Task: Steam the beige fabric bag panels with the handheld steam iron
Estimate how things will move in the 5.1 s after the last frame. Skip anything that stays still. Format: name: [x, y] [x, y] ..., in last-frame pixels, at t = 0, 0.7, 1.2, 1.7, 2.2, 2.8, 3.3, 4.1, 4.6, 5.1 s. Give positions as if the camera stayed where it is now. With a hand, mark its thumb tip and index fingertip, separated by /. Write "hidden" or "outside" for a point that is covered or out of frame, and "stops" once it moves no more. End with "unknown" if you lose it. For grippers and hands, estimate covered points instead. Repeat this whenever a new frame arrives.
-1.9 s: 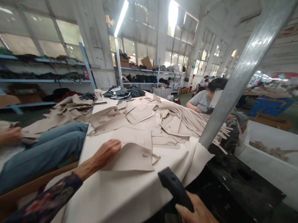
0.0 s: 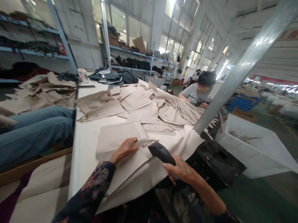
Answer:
black handheld steam iron: [162, 154] [176, 161] [152, 155] [153, 153] [152, 146] [146, 141] [140, 146] [168, 136] [185, 155] [160, 160]
beige fabric bag panel: [122, 152] [118, 147] [116, 149] [115, 149] [118, 147] [130, 167] [133, 182] [115, 180] [107, 153] [111, 163]
left hand: [137, 145]/[137, 145] [139, 160]/[142, 158] [134, 166]/[143, 160] [135, 165]/[144, 161] [126, 133]/[129, 132] [125, 135]/[127, 134] [125, 149]/[127, 141] [105, 128]/[110, 121] [139, 158]/[147, 154] [135, 178]/[133, 188]
right hand: [163, 165]/[168, 171] [178, 175]/[183, 184] [152, 162]/[156, 166] [155, 160]/[160, 165] [153, 154]/[155, 157] [148, 152]/[151, 154] [141, 156]/[145, 162] [166, 146]/[170, 154] [185, 166]/[191, 176] [161, 171]/[166, 176]

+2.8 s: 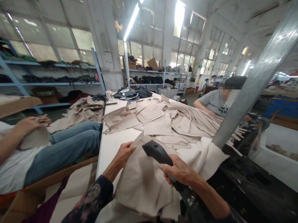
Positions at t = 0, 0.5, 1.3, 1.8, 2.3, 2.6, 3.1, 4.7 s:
black handheld steam iron: [157, 154] [151, 159] [179, 150] [200, 172] [173, 175] [156, 166] [164, 151] [184, 158]
beige fabric bag panel: [143, 180] [146, 196] [129, 191] [124, 163] [127, 174] [125, 175] [129, 172] [120, 167]
left hand: [139, 147]/[141, 146] [139, 160]/[141, 152] [123, 141]/[127, 135] [152, 172]/[160, 168] [148, 193]/[147, 204] [145, 186]/[147, 195] [141, 165]/[142, 163] [138, 146]/[145, 137]
right hand: [160, 165]/[163, 167] [152, 169]/[156, 176] [177, 160]/[183, 170] [201, 185]/[209, 200] [175, 189]/[180, 196] [157, 176]/[162, 181] [164, 159]/[168, 165] [184, 170]/[190, 179]

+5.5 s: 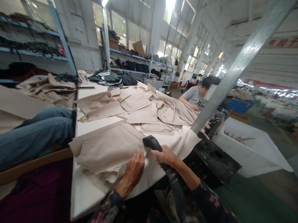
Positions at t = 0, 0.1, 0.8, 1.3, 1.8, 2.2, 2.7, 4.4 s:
black handheld steam iron: [153, 144] [153, 142] [165, 139] [163, 146] [159, 152] [159, 150] [170, 149] [164, 148]
beige fabric bag panel: [109, 152] [109, 150] [112, 152] [112, 152] [112, 152] [111, 152] [114, 152] [119, 163]
left hand: [138, 161]/[143, 154] [138, 162]/[142, 153] [141, 163]/[148, 156] [141, 164]/[147, 158] [141, 164]/[146, 159] [141, 163]/[144, 160] [141, 163]/[144, 160] [117, 130]/[114, 132]
right hand: [152, 152]/[156, 158] [153, 150]/[156, 157] [167, 147]/[172, 154] [164, 155]/[168, 160] [162, 164]/[166, 166] [162, 160]/[167, 163] [173, 157]/[176, 162] [166, 158]/[168, 163]

